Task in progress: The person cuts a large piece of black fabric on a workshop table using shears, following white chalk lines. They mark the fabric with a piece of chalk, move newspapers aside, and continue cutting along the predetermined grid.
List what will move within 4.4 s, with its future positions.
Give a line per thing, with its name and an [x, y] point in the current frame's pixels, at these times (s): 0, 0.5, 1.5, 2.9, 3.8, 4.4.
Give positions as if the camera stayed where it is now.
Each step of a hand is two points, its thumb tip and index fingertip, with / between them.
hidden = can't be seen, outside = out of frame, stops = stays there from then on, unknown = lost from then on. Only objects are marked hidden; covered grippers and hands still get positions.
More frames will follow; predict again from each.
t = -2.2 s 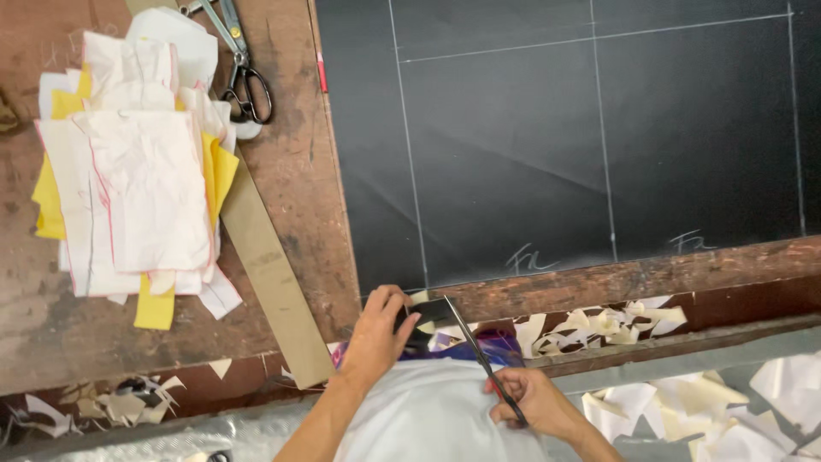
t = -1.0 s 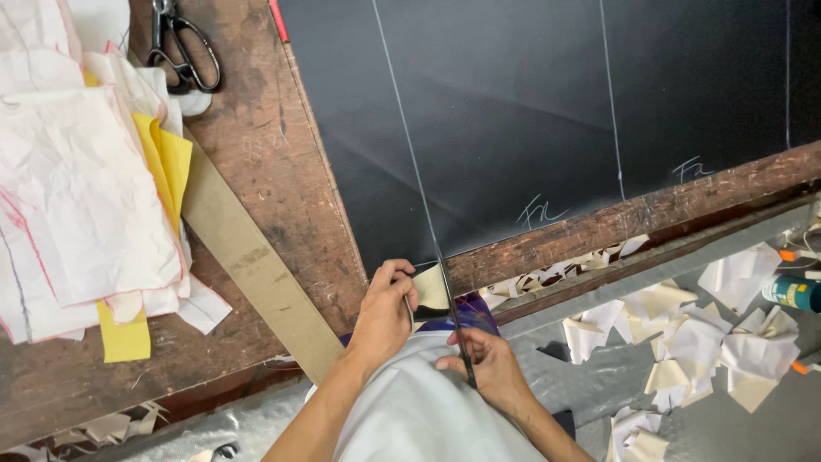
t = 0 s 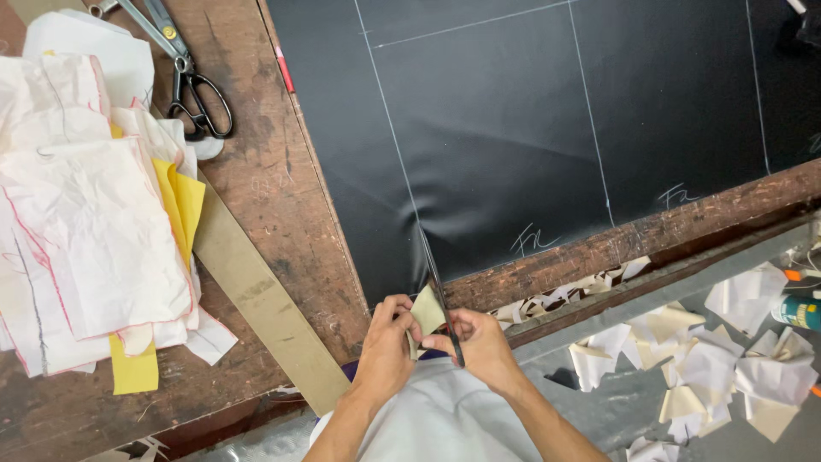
red-and-black-handled shears: [440, 295] [431, 260] [406, 163] [371, 44] outside outside
large black chalk-lined fabric: [539, 128] [550, 118] [547, 88] [547, 27] [534, 30] [530, 39]
left hand: [411, 344]/[414, 340] [401, 350]/[414, 340] [402, 345]/[414, 344] [442, 270]/[436, 226] [442, 274]/[436, 236] [443, 276]/[437, 239]
right hand: [424, 343]/[431, 332] [418, 304]/[429, 298] [387, 198]/[401, 197] [350, 77]/[369, 86] outside/[343, 2] outside

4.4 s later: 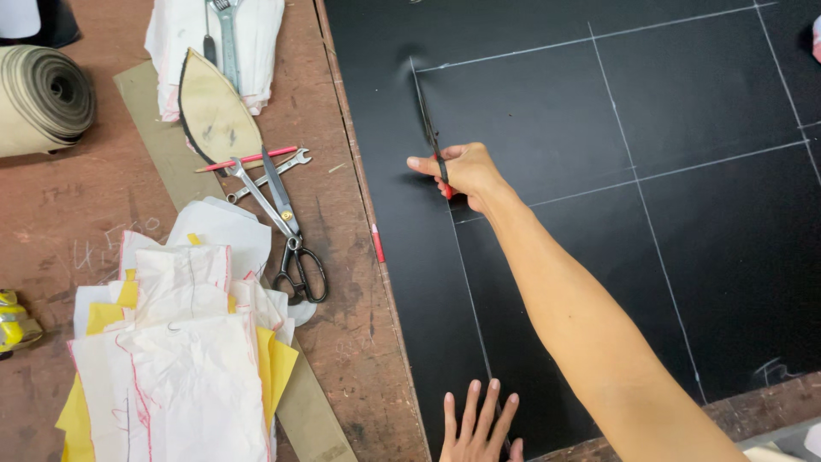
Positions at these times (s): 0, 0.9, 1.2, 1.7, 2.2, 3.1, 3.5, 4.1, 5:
red-and-black-handled shears: [432, 139] outside outside [731, 454] [732, 453] [734, 460] [737, 440] [730, 404] [722, 356]
large black chalk-lined fabric: [603, 212] [674, 273] [689, 285] [688, 283] [686, 273] [683, 273] [685, 266] [673, 258] [666, 249]
left hand: [517, 442]/[512, 400] [632, 418]/[605, 381] [706, 423]/[670, 376] [704, 417]/[667, 370] [704, 417]/[665, 369] [702, 416]/[661, 367] stops
right hand: [413, 164]/[430, 169] outside outside outside outside outside outside [731, 453]/[726, 438] [722, 403]/[719, 394]

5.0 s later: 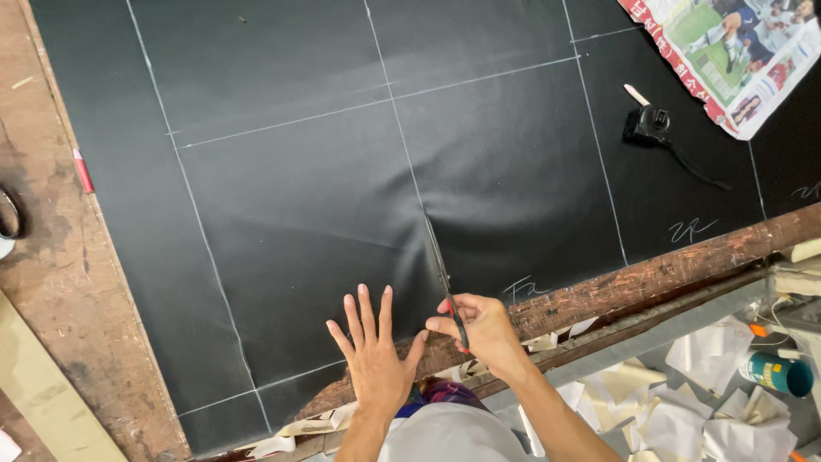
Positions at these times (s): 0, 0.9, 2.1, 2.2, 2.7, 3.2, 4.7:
red-and-black-handled shears: [444, 278] [423, 196] [384, 60] [380, 39] [369, 8] outside [801, 141]
large black chalk-lined fabric: [404, 173] [399, 158] [401, 125] [407, 130] [407, 131] hidden [570, 85]
left hand: [425, 335]/[386, 290] [425, 332]/[385, 289] [427, 331]/[392, 299] stops
right hand: [429, 322]/[440, 315] [405, 230]/[416, 228] [364, 89]/[380, 98] [359, 71]/[376, 81] [349, 39]/[370, 52] [344, 20]/[365, 35] [777, 182]/[779, 180]

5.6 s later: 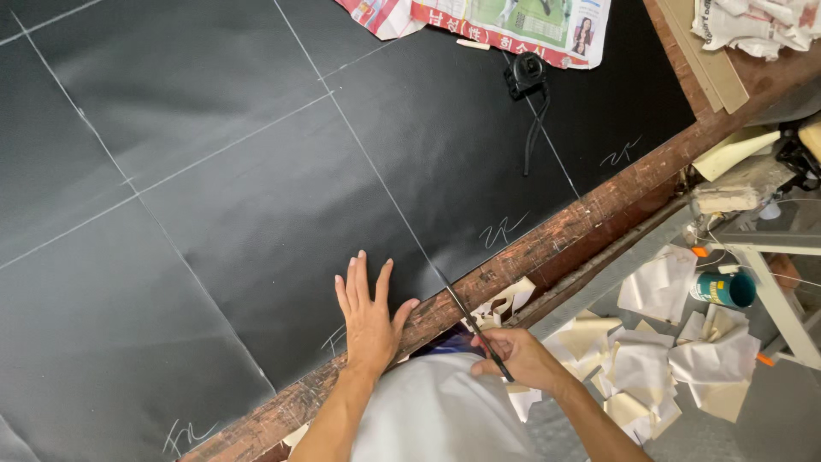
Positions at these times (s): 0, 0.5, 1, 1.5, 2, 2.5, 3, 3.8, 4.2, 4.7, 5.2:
red-and-black-handled shears: [475, 327] [471, 329] [462, 316] [442, 289] [425, 258] [401, 214] [368, 154] [318, 68] [287, 23] outside outside
large black chalk-lined fabric: [276, 186] [281, 193] [284, 196] [279, 205] [286, 206] [286, 205] [286, 202] [287, 187] [283, 183] stops
left hand: [416, 299]/[387, 260] [414, 297]/[386, 258] [413, 296]/[395, 257] [412, 298]/[415, 266] [412, 304]/[416, 269] [412, 298]/[415, 266] [410, 296]/[415, 264] [412, 297]/[415, 266] [420, 303]/[420, 275] [430, 302]/[424, 275] [425, 285]/[415, 267]
right hand: [472, 372]/[475, 351] [463, 368]/[470, 351] [451, 352]/[460, 336] [432, 326]/[439, 311] [416, 297]/[426, 284] [393, 253]/[404, 244] [357, 191]/[371, 189] [305, 103]/[325, 106] [276, 56]/[298, 65] [241, 6]/[265, 17] outside/[259, 7]

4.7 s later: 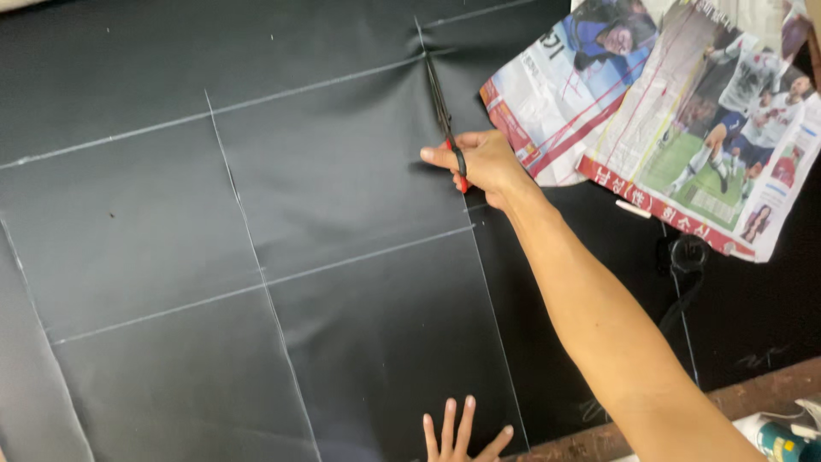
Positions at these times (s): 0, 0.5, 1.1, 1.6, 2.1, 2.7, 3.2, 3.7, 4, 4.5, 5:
red-and-black-handled shears: [446, 126] [438, 111] [531, 240] [723, 249] outside outside outside [793, 282] [787, 279] outside outside
large black chalk-lined fabric: [366, 250] [367, 248] [373, 200] [447, 164] stops
newspaper sheets with soccer photo: [673, 122] [673, 122] [673, 122] [673, 122] [610, 103] [600, 58] [678, 27] [705, 1] outside [510, 23] [438, 131]
black tape measure with strap: [682, 254] [682, 254] [682, 254] [688, 262] outside outside [804, 291] [763, 298] [762, 297] outside outside
left hand: [507, 455]/[508, 424] [513, 449]/[502, 417] [509, 444]/[509, 420] [590, 292]/[574, 271] [632, 122]/[601, 133] [603, 108]/[537, 125] [658, 61]/[588, 66] [726, 3]/[647, 29] [752, 9]/[721, 1] [517, 74]/[486, 44] [547, 196]/[523, 194]
right hand: [423, 154]/[439, 160] [416, 138]/[433, 145] [511, 281]/[528, 272] [690, 280]/[761, 248] outside outside outside [779, 300]/[801, 264] [770, 303]/[787, 261] outside outside

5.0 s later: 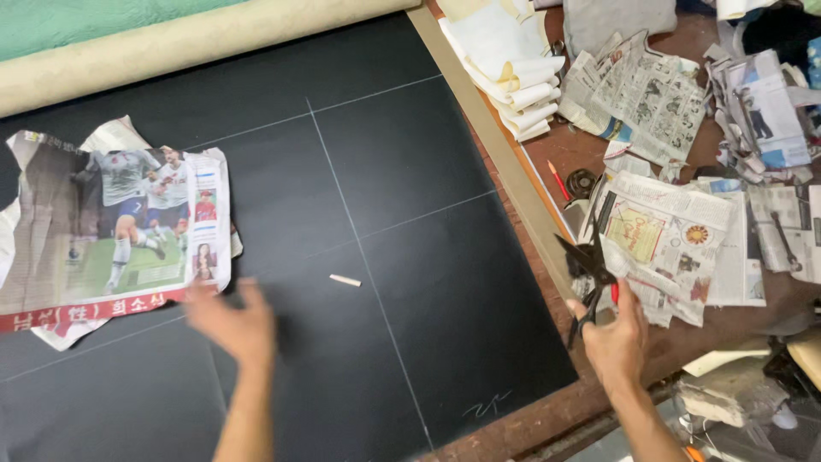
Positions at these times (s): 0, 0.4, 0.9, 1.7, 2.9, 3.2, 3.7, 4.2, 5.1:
red-and-black-handled shears: [593, 276] [515, 426] [526, 440] [544, 461] outside outside outside [435, 453] [418, 399]
large black chalk-lined fabric: [301, 257] [301, 257] [301, 257] [301, 257] [297, 374] [308, 370] [311, 370] [309, 367] [304, 358]
white chalk stick: [345, 280] [345, 280] [345, 280] [355, 277] [394, 445] stops
long tan cardboard strip: [511, 167] [511, 167] [542, 198] [554, 300] stops
left hand: [245, 281]/[198, 282] [479, 265]/[451, 217] [550, 221]/[528, 166] [372, 285]/[366, 262] [389, 454]/[387, 442] stops
right hand: [568, 303]/[616, 278] [537, 434]/[563, 413] [600, 323]/[624, 318] outside outside outside outside outside [400, 432]/[413, 419]

